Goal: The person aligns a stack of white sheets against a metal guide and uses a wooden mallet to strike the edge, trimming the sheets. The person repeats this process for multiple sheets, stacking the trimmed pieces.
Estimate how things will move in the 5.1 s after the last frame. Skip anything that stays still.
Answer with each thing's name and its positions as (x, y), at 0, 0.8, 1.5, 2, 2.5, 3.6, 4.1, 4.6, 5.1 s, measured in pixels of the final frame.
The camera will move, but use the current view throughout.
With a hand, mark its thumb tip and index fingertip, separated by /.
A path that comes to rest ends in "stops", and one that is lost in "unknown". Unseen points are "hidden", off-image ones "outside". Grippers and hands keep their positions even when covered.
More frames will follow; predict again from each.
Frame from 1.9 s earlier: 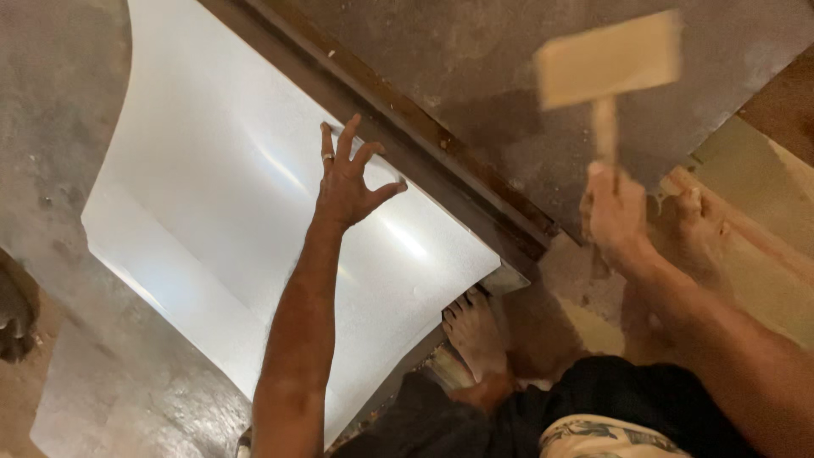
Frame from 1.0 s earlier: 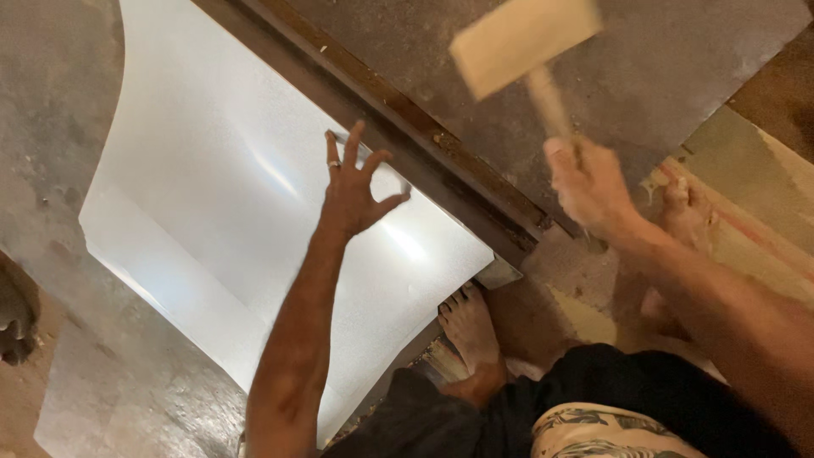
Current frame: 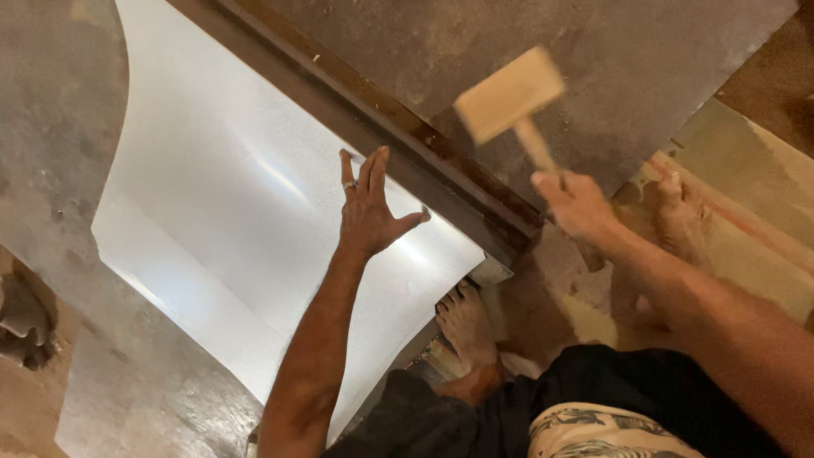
wooden mallet: (520, 117) (574, 178) (576, 137) (578, 95) stops
silvery white metal sheet: (273, 223) (263, 227) (307, 211) (364, 103) (383, 106) (353, 170) (309, 166) (326, 164) (317, 124)
left hand: (428, 223)/(385, 149) (426, 224)/(392, 159) (316, 338)/(314, 361) (373, 290)/(393, 285) (305, 240)/(334, 222) (377, 319)/(398, 331) (471, 334)/(475, 344) (286, 315)/(270, 324) (341, 279)/(298, 283)
right hand: (543, 192)/(549, 209) (598, 252)/(612, 259) (458, 218)/(477, 197) outside/(550, 3) (608, 206)/(594, 176) (492, 190)/(509, 191) (380, 255)/(412, 265) (353, 87)/(373, 84) (407, 53)/(418, 39)

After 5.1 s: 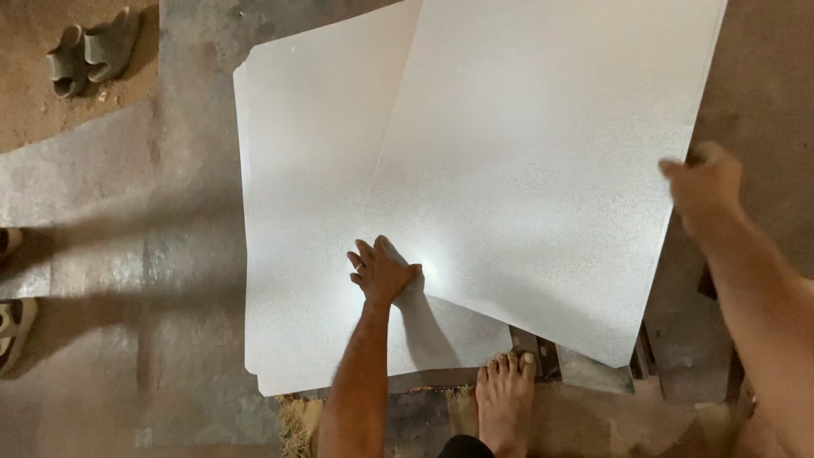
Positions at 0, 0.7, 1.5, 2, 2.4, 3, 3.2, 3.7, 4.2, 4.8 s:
wooden mallet: (779, 309) (779, 309) (779, 309) (779, 309) (779, 309) (779, 309) (779, 309) (779, 309) (771, 315) (693, 369)
silvery white metal sheet: (541, 153) (477, 172) (441, 180) (453, 185) (459, 183) (450, 188) (448, 184) (442, 173) (446, 221) (438, 228)
left hand: (418, 268)/(378, 240) (380, 310)/(363, 309) (354, 299)/(339, 302) (370, 287)/(342, 275) (370, 284)/(342, 269) (368, 277)/(338, 269) (365, 271)/(333, 263) (583, 283)/(589, 269) stops
right hand: (665, 172)/(677, 170) (626, 211)/(633, 213) (659, 289)/(665, 281) (656, 301)/(658, 289) (649, 328)/(658, 291) (631, 311)/(635, 301) (610, 325)/(611, 320) (623, 325)/(626, 325) (729, 367)/(762, 370) (702, 438)/(701, 436)

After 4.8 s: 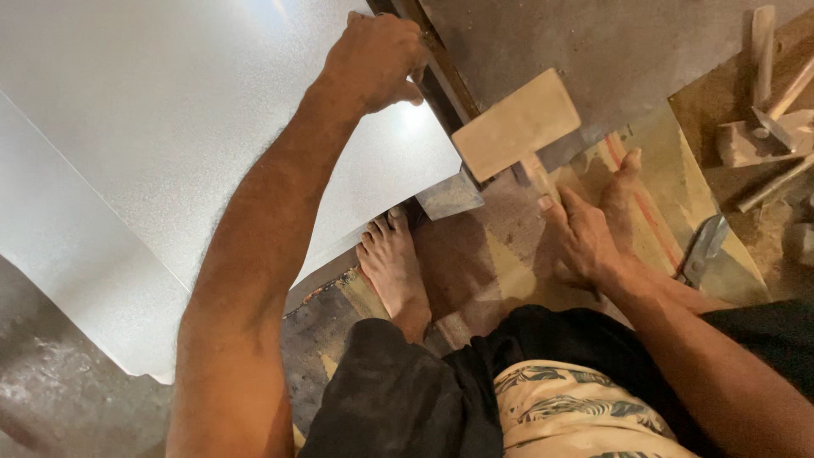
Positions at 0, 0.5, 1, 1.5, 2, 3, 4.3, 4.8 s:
wooden mallet: (524, 146) (543, 201) (567, 88) (725, 64) (559, 103) outside outside outside
silvery white metal sheet: (203, 114) (192, 105) (179, 64) (175, 47) (153, 33) (163, 32) outside outside
left hand: (413, 102)/(410, 85) (415, 102)/(412, 83) (409, 104)/(407, 88) (409, 105)/(407, 86) (412, 107)/(404, 89) outside outside outside
right hand: (549, 203)/(551, 199) (546, 215)/(561, 198) (564, 188)/(581, 165) (615, 164)/(589, 177) (558, 157)/(554, 181) outside outside outside

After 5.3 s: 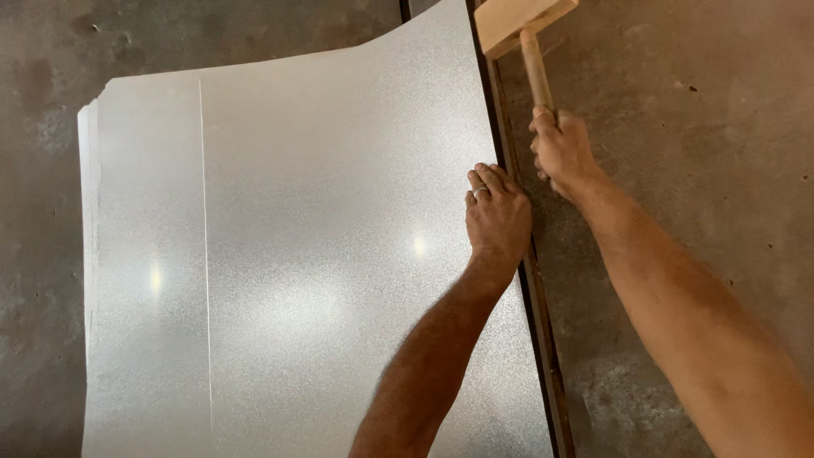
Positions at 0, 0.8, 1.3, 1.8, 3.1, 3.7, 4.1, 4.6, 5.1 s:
wooden mallet: (525, 28) outside (591, 13) (545, 2) (645, 423) outside outside (590, 424) (739, 377)
silvery white metal sheet: (356, 267) (356, 269) (354, 265) (354, 260) (378, 308) (374, 334) (370, 317) (366, 287) (363, 290)
left hand: (509, 206)/(492, 167) (506, 203)/(492, 164) (500, 199)/(488, 164) (497, 199)/(485, 164) (489, 344)/(507, 287) (490, 339)/(516, 288) (502, 341)/(514, 283) (508, 343)/(509, 246) (512, 342)/(502, 241)
right hand: (542, 106)/(536, 127) (540, 35)/(540, 51) (563, 22)/(553, 34) (545, 60)/(531, 89) outside outside outside outside (649, 427)/(642, 435)

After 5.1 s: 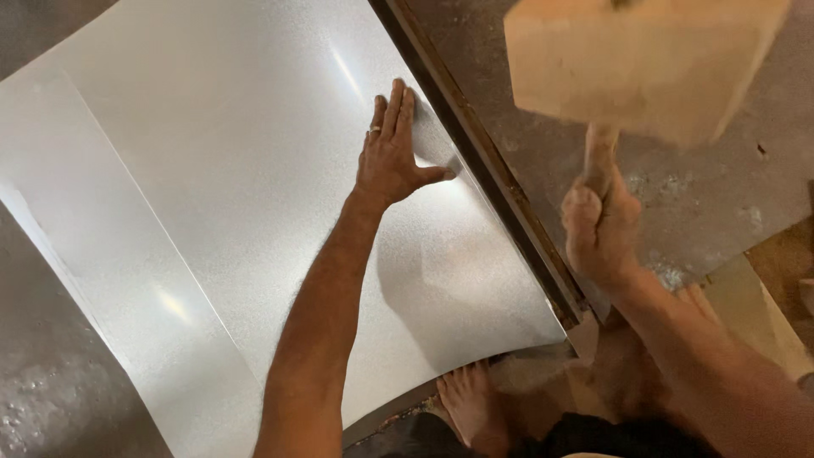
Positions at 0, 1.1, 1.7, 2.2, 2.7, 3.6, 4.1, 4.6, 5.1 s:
wooden mallet: (626, 95) outside outside outside outside outside outside outside outside
silvery white metal sheet: (299, 191) (306, 192) (303, 191) (300, 182) (291, 164) (296, 148) (298, 161) (291, 161) (296, 176)
left hand: (454, 180)/(405, 88) (453, 180)/(407, 90) (450, 177)/(403, 93) (422, 98)/(382, 62) (409, 109)/(378, 68) (407, 124)/(377, 80) (412, 112)/(380, 69) (412, 103)/(379, 56) (416, 101)/(383, 55)
right hand: (567, 180)/(569, 193) (463, 29)/(478, 54) outside outside outside outside outside outside (509, 0)/(500, 38)

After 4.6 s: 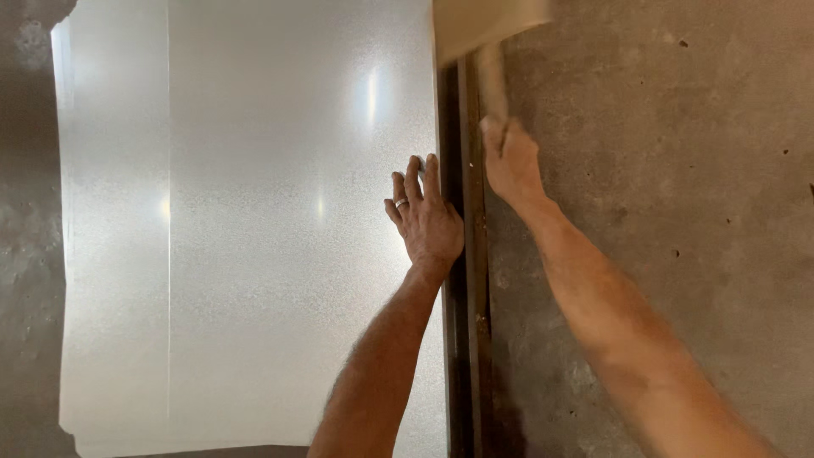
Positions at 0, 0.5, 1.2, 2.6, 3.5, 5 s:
wooden mallet: (490, 36) (673, 108) (505, 123) (668, 31) (568, 25) (678, 141)
silvery white metal sheet: (305, 204) (303, 217) (308, 215) (306, 211) (309, 205) (308, 234)
left hand: (437, 208)/(429, 157) (442, 207)/(433, 157) (444, 206)/(435, 158) (447, 209)/(433, 159) (444, 209)/(432, 161) (453, 202)/(435, 158)
right hand: (510, 115)/(505, 135) (556, 184)/(535, 204) (513, 177)/(497, 202) (572, 106)/(536, 126) (532, 77)/(511, 101) (533, 158)/(530, 169)

